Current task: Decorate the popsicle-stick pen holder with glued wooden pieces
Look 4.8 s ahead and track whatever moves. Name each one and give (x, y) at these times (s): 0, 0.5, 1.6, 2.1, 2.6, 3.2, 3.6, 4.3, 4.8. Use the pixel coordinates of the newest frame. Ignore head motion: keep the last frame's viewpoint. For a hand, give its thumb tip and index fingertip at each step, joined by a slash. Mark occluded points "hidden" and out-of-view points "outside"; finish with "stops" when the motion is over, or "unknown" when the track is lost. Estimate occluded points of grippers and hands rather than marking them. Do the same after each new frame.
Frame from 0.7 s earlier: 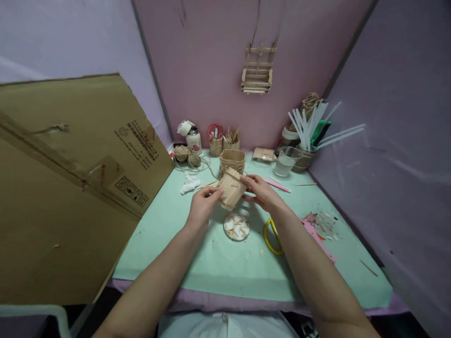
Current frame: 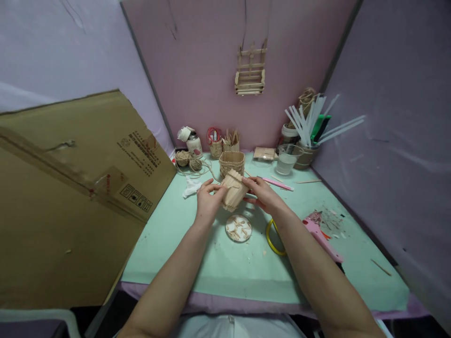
small flat wooden piece: (228, 189) (228, 189) hidden hidden hidden hidden hidden hidden (225, 203)
left hand: (225, 188)/(225, 189) (225, 188)/(225, 191) (227, 186)/(220, 181) (228, 186)/(222, 183) (228, 186)/(222, 184) (228, 187)/(223, 184) (211, 181)/(216, 181) (204, 184)/(208, 186) (223, 201)/(225, 209)
right hand: (243, 177)/(243, 180) (242, 177)/(244, 181) (242, 178)/(244, 180) (241, 178)/(244, 179) (241, 179)/(244, 179) (241, 179)/(244, 179) (236, 180)/(239, 165) (238, 189)/(240, 166) (253, 211)/(252, 215)

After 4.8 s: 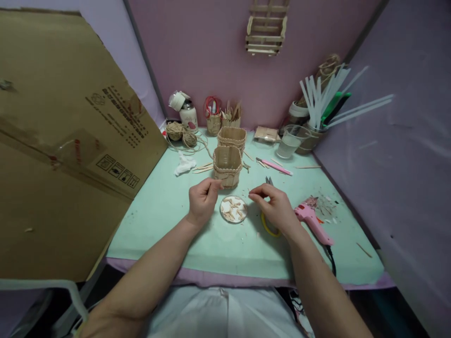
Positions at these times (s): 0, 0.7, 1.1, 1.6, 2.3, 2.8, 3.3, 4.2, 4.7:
small flat wooden piece: (222, 183) (232, 193) (237, 199) (232, 194) (230, 190) (228, 188) (227, 188) (232, 189) (234, 191)
left hand: (220, 181)/(222, 189) (225, 184)/(227, 186) (238, 197)/(238, 198) (235, 192)/(233, 195) (231, 192)/(231, 187) (229, 190)/(229, 187) (228, 189)/(227, 186) (233, 190)/(233, 188) (235, 192)/(236, 190)
right hand: (251, 194)/(249, 197) (240, 203)/(238, 207) (241, 195)/(240, 198) (265, 225)/(263, 226) (247, 200)/(242, 202) (237, 203)/(235, 207) (234, 199)/(234, 203) (236, 191)/(237, 193) (243, 188)/(244, 190)

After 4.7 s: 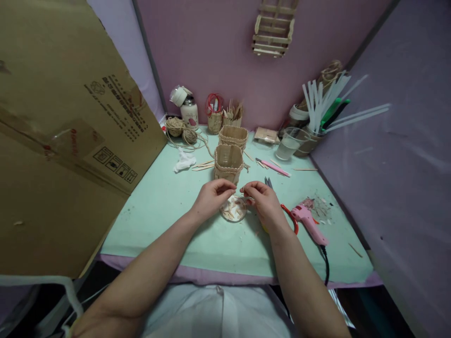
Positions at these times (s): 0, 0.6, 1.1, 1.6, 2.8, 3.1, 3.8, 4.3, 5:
small flat wooden piece: (235, 190) (239, 196) (236, 193) (235, 191) (236, 190) (235, 190) (235, 190) (235, 190) (224, 181)
small flat wooden piece: (241, 191) (254, 192) (244, 192) (239, 193) (238, 192) (237, 192) (237, 193) (238, 192) (239, 196)
left hand: (236, 190)/(237, 189) (238, 198)/(241, 196) (240, 194)/(236, 192) (238, 190)/(233, 188) (239, 188)/(233, 188) (238, 188)/(233, 187) (239, 188)/(233, 188) (237, 189)/(233, 187) (227, 181)/(224, 179)
right hand: (244, 187)/(245, 189) (256, 183)/(257, 185) (245, 188)/(246, 190) (240, 191)/(240, 194) (237, 189)/(239, 193) (238, 189)/(239, 192) (237, 189)/(237, 192) (238, 189)/(239, 193) (242, 194)/(239, 195)

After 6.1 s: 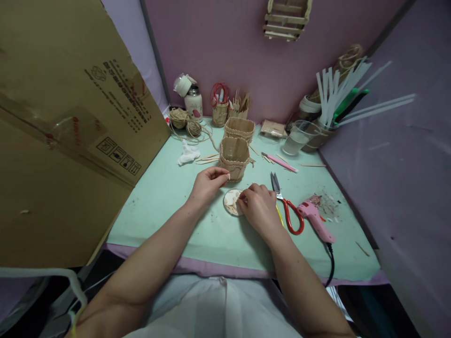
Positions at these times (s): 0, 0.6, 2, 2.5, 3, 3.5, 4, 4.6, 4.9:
small flat wooden piece: (230, 176) (236, 184) (232, 178) (233, 179) (237, 183) (241, 185) (236, 180) stops
left hand: (232, 175)/(229, 173) (239, 185)/(237, 182) (236, 177)/(231, 175) (236, 178)/(232, 176) (241, 183)/(238, 181) (244, 186)/(239, 182) (239, 180)/(234, 178) stops
right hand: (243, 197)/(242, 200) (244, 189)/(241, 188) (245, 192)/(239, 191) (249, 202)/(245, 205) (249, 188)/(247, 191) (245, 186)/(245, 189) (247, 187)/(245, 191) (255, 199)/(252, 202) (249, 201)/(248, 208)

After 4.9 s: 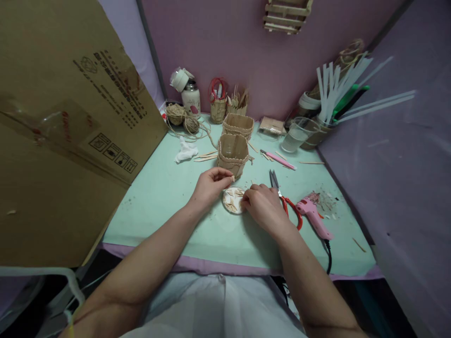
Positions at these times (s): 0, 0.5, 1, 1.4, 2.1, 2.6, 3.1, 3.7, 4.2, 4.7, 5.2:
pink hot glue gun: (313, 215) (313, 215) (313, 215) (313, 215) (313, 215) (313, 215) (313, 215) (313, 215) (313, 215) (312, 210) (331, 203)
small flat wooden piece: (233, 178) (233, 178) (233, 178) (235, 180) (236, 180) (236, 180) (237, 182) stops
small flat wooden piece: hidden hidden hidden (240, 182) (239, 182) (239, 182) (239, 185) (243, 187) (257, 212) (256, 216) (256, 216)
right hand: (248, 199)/(247, 206) (250, 196)/(244, 201) (246, 202)/(245, 209) (241, 178)/(241, 182) (239, 179)/(240, 182) (239, 179)/(239, 182) (238, 179)/(240, 183) (245, 183)/(244, 186) (263, 208)/(258, 212) (308, 212)/(317, 207) (326, 210)/(315, 208)

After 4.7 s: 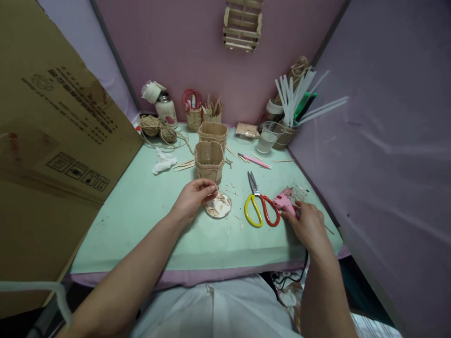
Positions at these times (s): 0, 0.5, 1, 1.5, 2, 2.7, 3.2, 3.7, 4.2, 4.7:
pink hot glue gun: (287, 205) (298, 196) (253, 207) (251, 207) (248, 207) (245, 208) (243, 210) (260, 207) (276, 204) (276, 204)
right hand: (283, 207)/(292, 202) (294, 203)/(287, 202) (258, 213)/(245, 212) (257, 213)/(243, 211) (256, 213)/(243, 212) (257, 213)/(243, 213) (256, 214)/(243, 217) unknown

